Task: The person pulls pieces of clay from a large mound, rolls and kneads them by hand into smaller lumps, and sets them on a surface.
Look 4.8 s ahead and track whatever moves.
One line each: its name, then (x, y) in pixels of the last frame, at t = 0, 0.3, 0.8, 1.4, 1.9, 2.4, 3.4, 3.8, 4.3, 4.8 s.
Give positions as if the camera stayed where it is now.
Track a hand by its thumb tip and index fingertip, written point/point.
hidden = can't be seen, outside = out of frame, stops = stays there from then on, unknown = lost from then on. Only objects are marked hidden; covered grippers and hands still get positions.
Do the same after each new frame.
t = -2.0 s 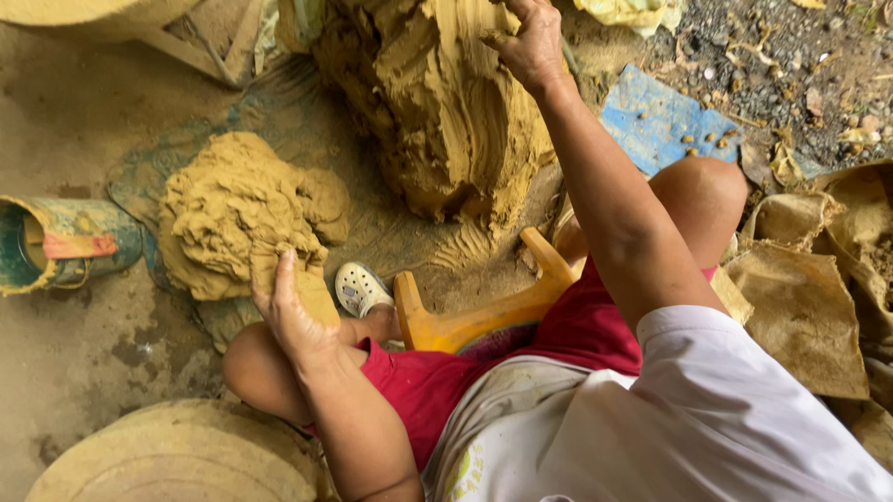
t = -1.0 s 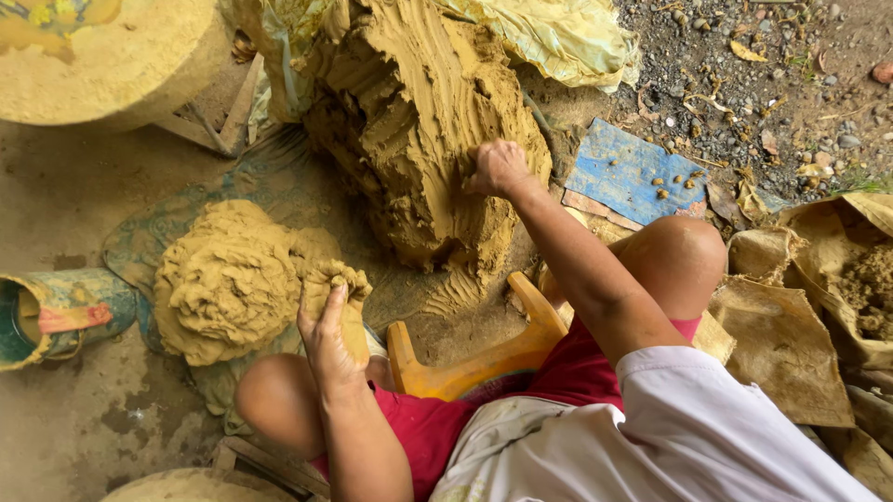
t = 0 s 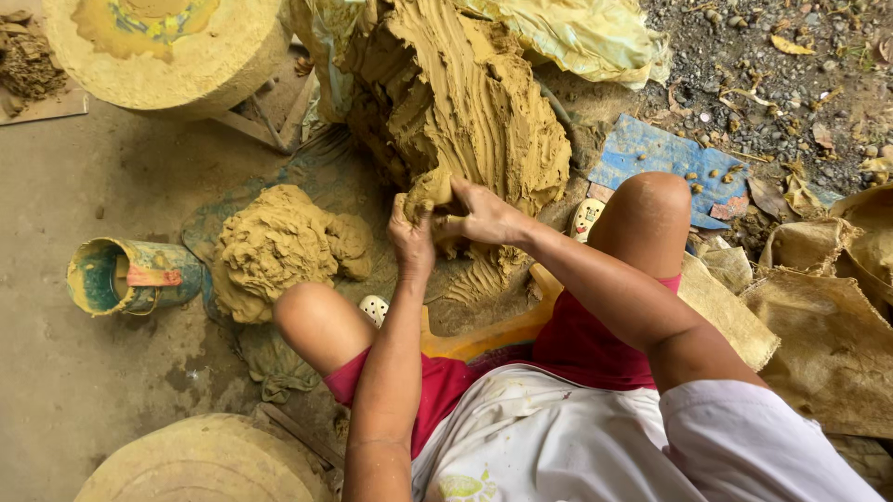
hand-sized lump of ochre clay: (433, 199) (432, 204) (440, 191) (432, 217) (439, 210) (419, 224) (428, 228) (437, 223) (444, 227) (429, 216)
left hand: (430, 201)/(424, 192) (407, 196)/(408, 194) (400, 213)/(395, 182) (400, 192)/(404, 191) (395, 212)/(401, 192) (370, 203)/(391, 213) (389, 206)/(407, 215) (388, 213)/(417, 196) (415, 207)/(428, 209) (382, 212)/(406, 192)
right hand: (446, 217)/(449, 193) (464, 169)/(449, 169) (450, 203)/(445, 157) (461, 217)/(444, 151) (455, 202)/(445, 194) (454, 218)/(447, 133) (445, 244)/(446, 153) (443, 220)/(437, 194) (456, 222)/(442, 198) (433, 255)/(444, 172)

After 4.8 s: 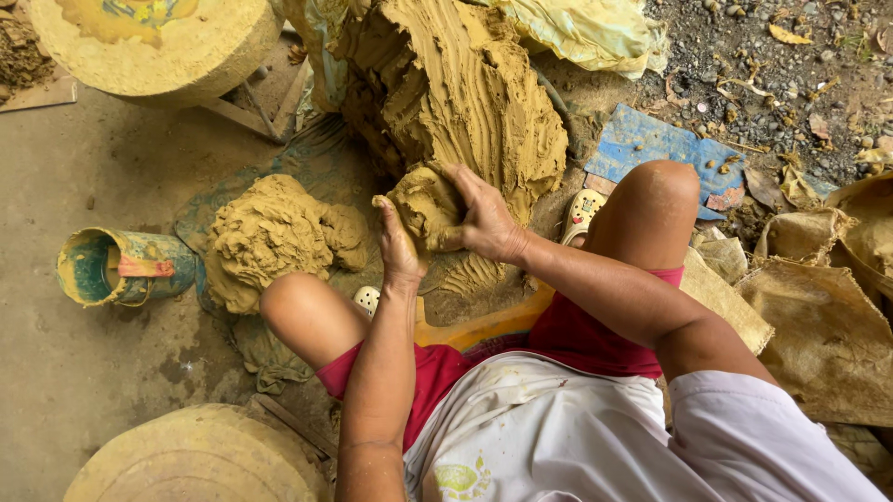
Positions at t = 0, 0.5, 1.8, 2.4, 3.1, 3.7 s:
hand-sized lump of ochre clay: (427, 208) (446, 189) (399, 196) (424, 210) (440, 219) (457, 200)
left hand: (380, 203)/(403, 184) (430, 213)/(382, 170) (386, 202)/(387, 204) (407, 223)/(405, 208) (415, 208)/(432, 202) (385, 207)/(346, 199)
right hand: (432, 248)/(442, 163) (466, 177)/(470, 158) (501, 233)/(502, 223) (531, 124)/(510, 96) (463, 219)/(438, 177) (489, 195)/(481, 171)

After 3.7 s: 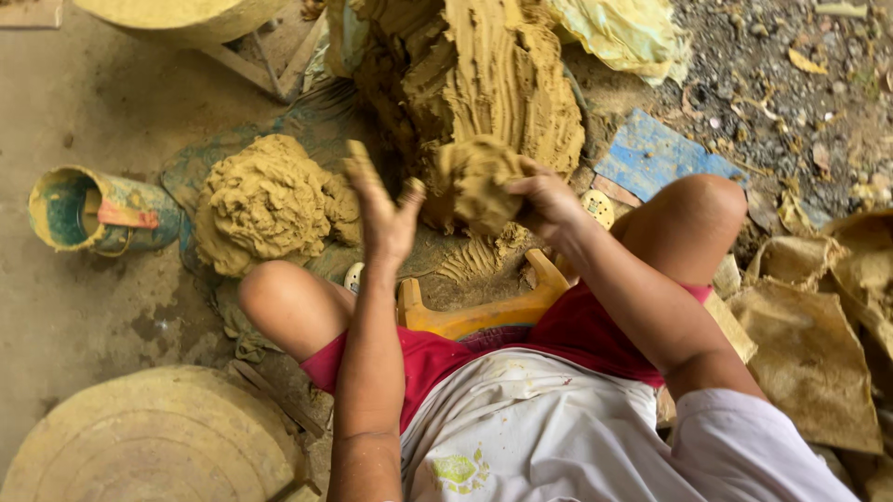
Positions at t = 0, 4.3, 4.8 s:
left hand: (404, 180)/(364, 167) (508, 138)/(467, 88) (508, 139)/(466, 93)
right hand: (513, 181)/(506, 156) outside (449, 2)/(466, 11)

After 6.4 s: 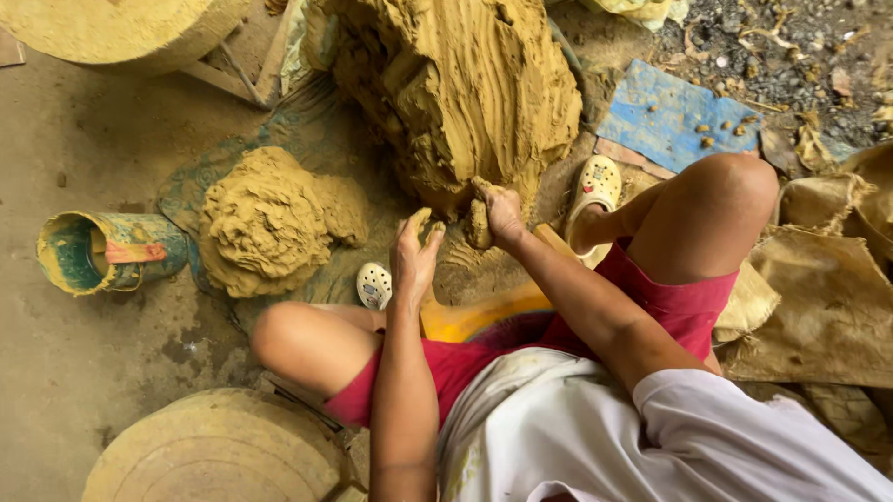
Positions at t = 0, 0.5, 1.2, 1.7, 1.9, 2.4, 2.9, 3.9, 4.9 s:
hand-sized lump of ochre clay: (479, 219) (449, 221) (470, 177) (457, 210) (450, 213) (466, 182) (454, 216) (445, 204) (457, 202)
left hand: (442, 234)/(423, 213) (442, 206)/(434, 200) (424, 201)/(442, 178) (472, 219)/(457, 195) (453, 201)/(446, 193) (435, 220)/(432, 168) (415, 186)/(423, 191) (427, 206)/(395, 191) (399, 196)/(367, 165)
right hand: (479, 180)/(469, 189) (465, 199)/(452, 177) (477, 197)/(486, 133) (468, 222)/(466, 198) (473, 226)/(462, 169) (483, 180)/(477, 155) (480, 225)/(484, 133) (486, 224)/(470, 164) (483, 193)/(478, 174)

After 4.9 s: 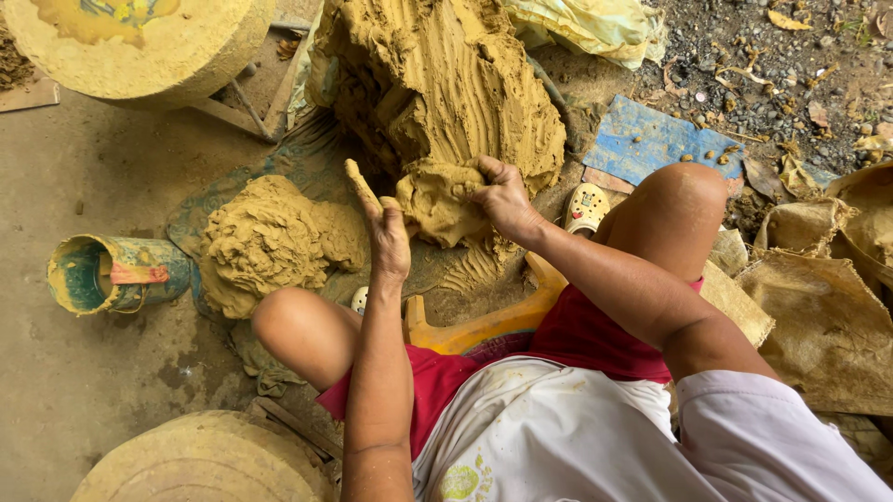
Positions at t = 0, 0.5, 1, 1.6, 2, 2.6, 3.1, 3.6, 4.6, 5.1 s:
hand-sized lump of ochre clay: (442, 202) (422, 188) (436, 215) (437, 219) (414, 192) (434, 223) (397, 208) (417, 220) (454, 179) (440, 207)
left hand: (383, 195)/(354, 170) (406, 195)/(382, 179) (421, 204)/(398, 184) (416, 217)/(371, 164) (423, 204)/(387, 178) (424, 204)/(452, 198) (384, 209)/(389, 186) (423, 221)/(377, 191) (433, 223)/(376, 163) (424, 207)/(415, 198)
right hand: (469, 193)/(461, 173) (463, 197)/(454, 177) (454, 221)/(436, 153) (438, 201)/(454, 200) (443, 211)/(432, 176) (449, 225)/(442, 202) (501, 194)/(483, 188) (568, 152)/(574, 108) (476, 177)/(477, 143) (472, 172)/(473, 141)

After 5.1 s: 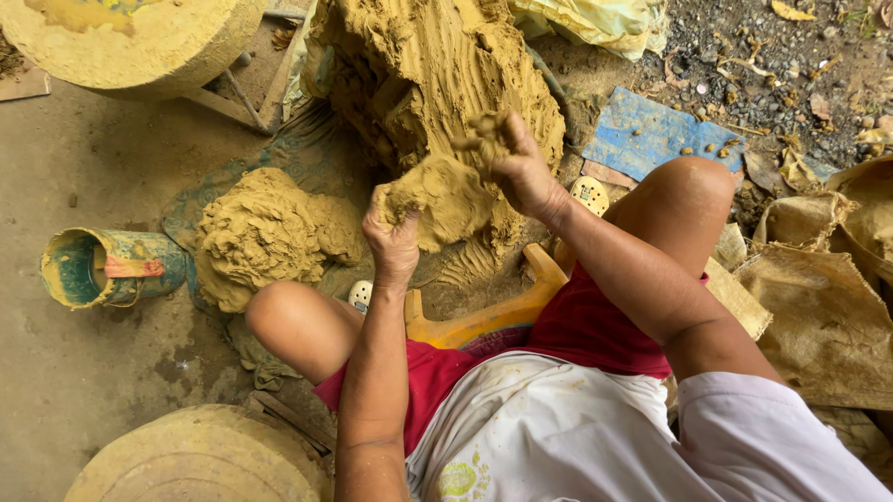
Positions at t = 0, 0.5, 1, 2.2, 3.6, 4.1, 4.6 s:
hand-sized lump of ochre clay: (438, 202) (457, 170) (420, 207) (426, 207) (420, 213) (434, 215) (447, 205)
left hand: (421, 202)/(413, 193) (418, 214)/(433, 193) (380, 198)/(401, 213) (389, 200)/(410, 218) (381, 197)/(398, 217) (406, 199)/(427, 205) (397, 207)/(391, 175)
right hand: (470, 167)/(470, 135) (485, 169)/(479, 126) (456, 196)/(447, 181) (445, 219)/(435, 191) (561, 116)/(554, 111) (437, 243)/(427, 171) (452, 174)/(462, 180)

